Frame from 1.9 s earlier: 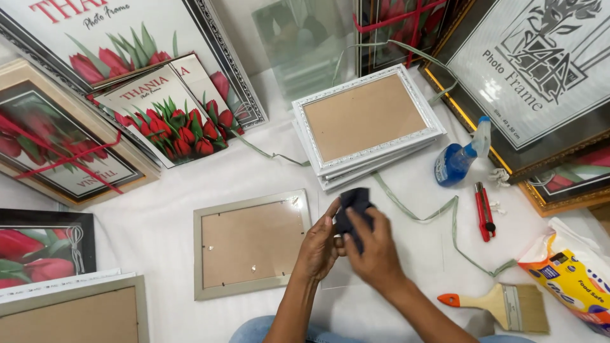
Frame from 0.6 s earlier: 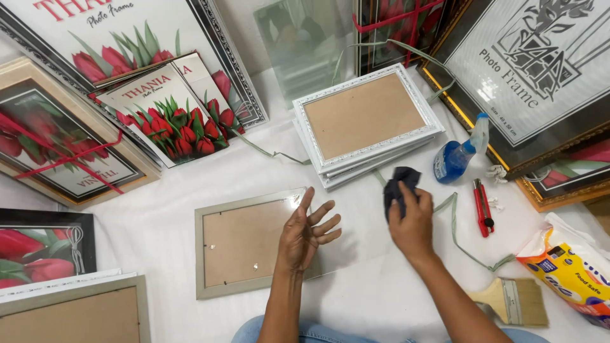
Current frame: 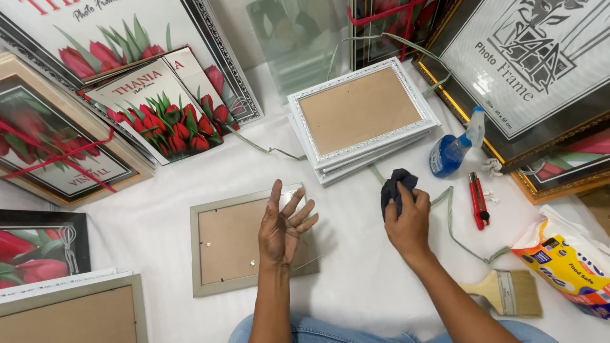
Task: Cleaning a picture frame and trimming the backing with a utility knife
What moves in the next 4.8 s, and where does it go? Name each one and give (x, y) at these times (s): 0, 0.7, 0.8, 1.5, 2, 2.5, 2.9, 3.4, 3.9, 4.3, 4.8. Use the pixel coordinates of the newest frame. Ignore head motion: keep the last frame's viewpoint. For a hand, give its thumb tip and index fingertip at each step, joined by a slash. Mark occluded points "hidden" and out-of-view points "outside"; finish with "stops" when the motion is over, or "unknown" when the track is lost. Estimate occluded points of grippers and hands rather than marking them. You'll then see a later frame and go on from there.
dark cleaning cloth: (397, 189) (344, 218) (335, 228) (345, 209) (383, 188) (351, 206) (426, 196) (399, 226) (358, 185) (352, 180) (360, 178)
clear frame pane: (341, 210) (355, 215) (357, 216) (379, 230) (346, 208) (379, 226) (350, 195) (327, 215) (321, 159) (330, 146) (332, 141)
left hand: (268, 203)/(278, 182) (305, 205)/(312, 187) (316, 206)/(325, 187) (335, 219)/(347, 212) (277, 201)/(291, 182) (333, 209)/(341, 194) (246, 202)/(259, 178) (218, 201)/(261, 174) (234, 193)/(261, 177) (239, 192)/(263, 176) (235, 192)/(258, 175)
right hand: (392, 203)/(396, 184) (342, 244)/(336, 219) (331, 253)/(323, 229) (345, 232)/(341, 204) (378, 204)/(381, 179) (353, 221)/(347, 192) (432, 184)/(428, 169) (400, 209)/(388, 200) (362, 164)/(359, 155) (357, 158)/(355, 152) (371, 149)/(363, 151)

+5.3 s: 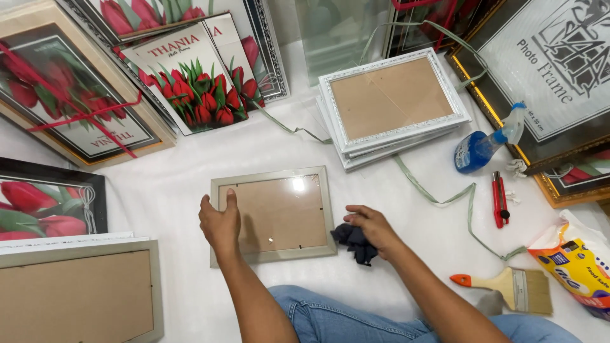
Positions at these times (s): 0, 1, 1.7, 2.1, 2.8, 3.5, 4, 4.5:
dark cleaning cloth: (355, 242) (446, 253) (469, 209) stops
grey-beige picture frame: (272, 215) (371, 218) (380, 232) stops
red utility knife: (499, 199) (499, 199) (498, 193) (494, 199) (443, 203) (460, 223) (465, 222) (458, 230)
left hand: (232, 192)/(208, 199) (339, 221)/(313, 231) (335, 231)/(292, 206) (330, 230)/(286, 202) (332, 238)/(287, 206) (332, 246)/(286, 205) (332, 245)/(286, 206) (351, 257)/(324, 204)
right hand: (350, 222)/(347, 208) (425, 226)/(435, 218) (488, 186)/(489, 194) (482, 209)/(495, 204) (430, 213)/(423, 208) (456, 231)/(452, 222) (466, 231)/(466, 224) (459, 245)/(458, 225)

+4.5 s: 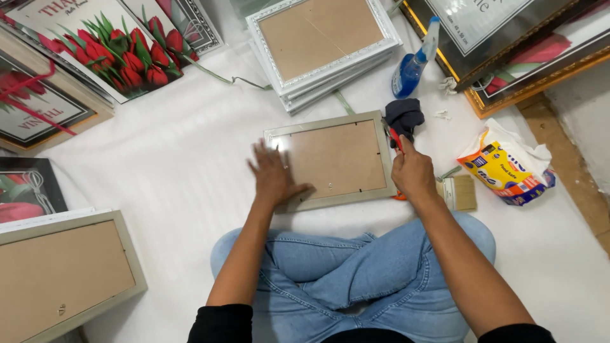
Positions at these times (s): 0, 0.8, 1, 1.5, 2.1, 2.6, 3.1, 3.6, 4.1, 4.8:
red utility knife: (395, 139) (393, 139) (391, 139) (391, 139) (389, 139) (386, 139) (387, 141) (388, 144) (384, 141) (385, 154)
left hand: (312, 188)/(279, 144) (346, 206)/(338, 173) (347, 206)/(338, 172) (347, 206)/(338, 173) (347, 205)/(337, 172) (347, 206)/(337, 173) (347, 205)/(337, 171) (351, 198)/(336, 171) (357, 131)/(374, 115) (354, 135)/(371, 117)
right hand: (402, 156)/(401, 138) (398, 156)/(396, 137) (397, 156)/(396, 136) (398, 155)/(397, 135) (395, 156)/(395, 137) (392, 154)/(393, 138) (393, 157)/(394, 141) (396, 160)/(394, 145) (391, 158)/(389, 144) (392, 170)/(390, 157)

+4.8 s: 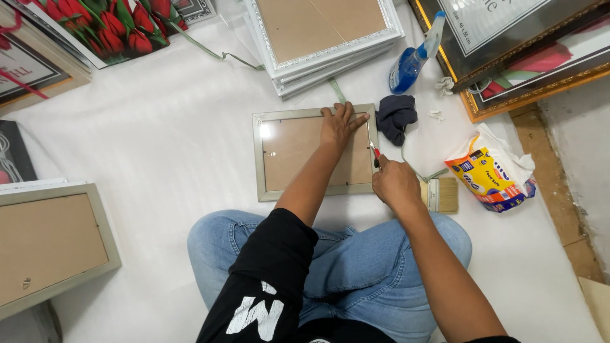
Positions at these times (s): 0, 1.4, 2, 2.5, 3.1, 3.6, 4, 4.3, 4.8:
grey-beige picture frame: (316, 152) (318, 150) (321, 151) (325, 148) (339, 152) stops
red utility knife: (376, 157) (380, 172) (385, 190) (396, 187) (328, 168) (306, 168) (291, 171) (287, 166) (288, 166)
left hand: (346, 132)/(365, 115) (357, 152)/(377, 131) (355, 152)/(379, 132) (261, 168)/(255, 164) (286, 174)/(275, 179) (279, 135)/(267, 129) (285, 140)/(271, 126) stops
right hand: (381, 174)/(381, 159) (386, 191)/(386, 176) (391, 200)/(391, 196) (409, 195)/(403, 186) (342, 184)/(339, 165) (316, 186)/(313, 168) (303, 189)/(297, 171) (299, 187)/(293, 169) (298, 184)/(292, 167)

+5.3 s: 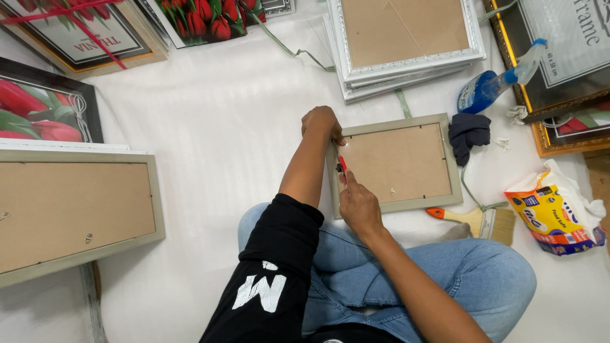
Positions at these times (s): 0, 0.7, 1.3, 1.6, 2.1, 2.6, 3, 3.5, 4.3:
red utility knife: (342, 167) (343, 176) (344, 190) (348, 193) (347, 195) (348, 199) (351, 214) (356, 228) (470, 176)
left hand: (341, 146)/(325, 126) (340, 147)/(326, 128) (339, 146)/(326, 129) (343, 156)/(318, 157) (339, 153)/(323, 152) (335, 157)/(327, 155) (336, 156)/(325, 152) (336, 156)/(325, 152) (341, 159)/(315, 149)
right hand: (348, 189)/(347, 171) (349, 200)/(348, 184) (351, 216)/(350, 197) (357, 219)/(355, 200) (356, 222)/(355, 203) (355, 225)/(353, 206) (360, 239)/(357, 222) (364, 246)/(359, 230) (484, 196)/(478, 179)

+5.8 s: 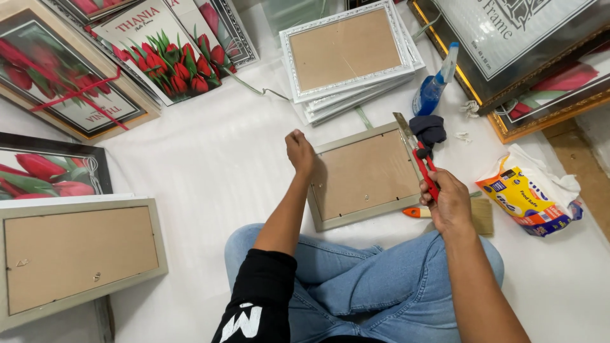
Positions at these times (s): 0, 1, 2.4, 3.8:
grey-beige picture frame: (365, 175) (368, 172) (334, 182) (339, 173)
red utility knife: (422, 162) (454, 157) (438, 159) (374, 142)
left hand: (296, 131)/(298, 133) (328, 151)/(311, 161) (298, 208)/(295, 210) (353, 176)/(344, 152)
right hand: (431, 174)/(428, 169) (455, 170)/(455, 164) (435, 173)/(440, 166) (381, 155)/(379, 139)

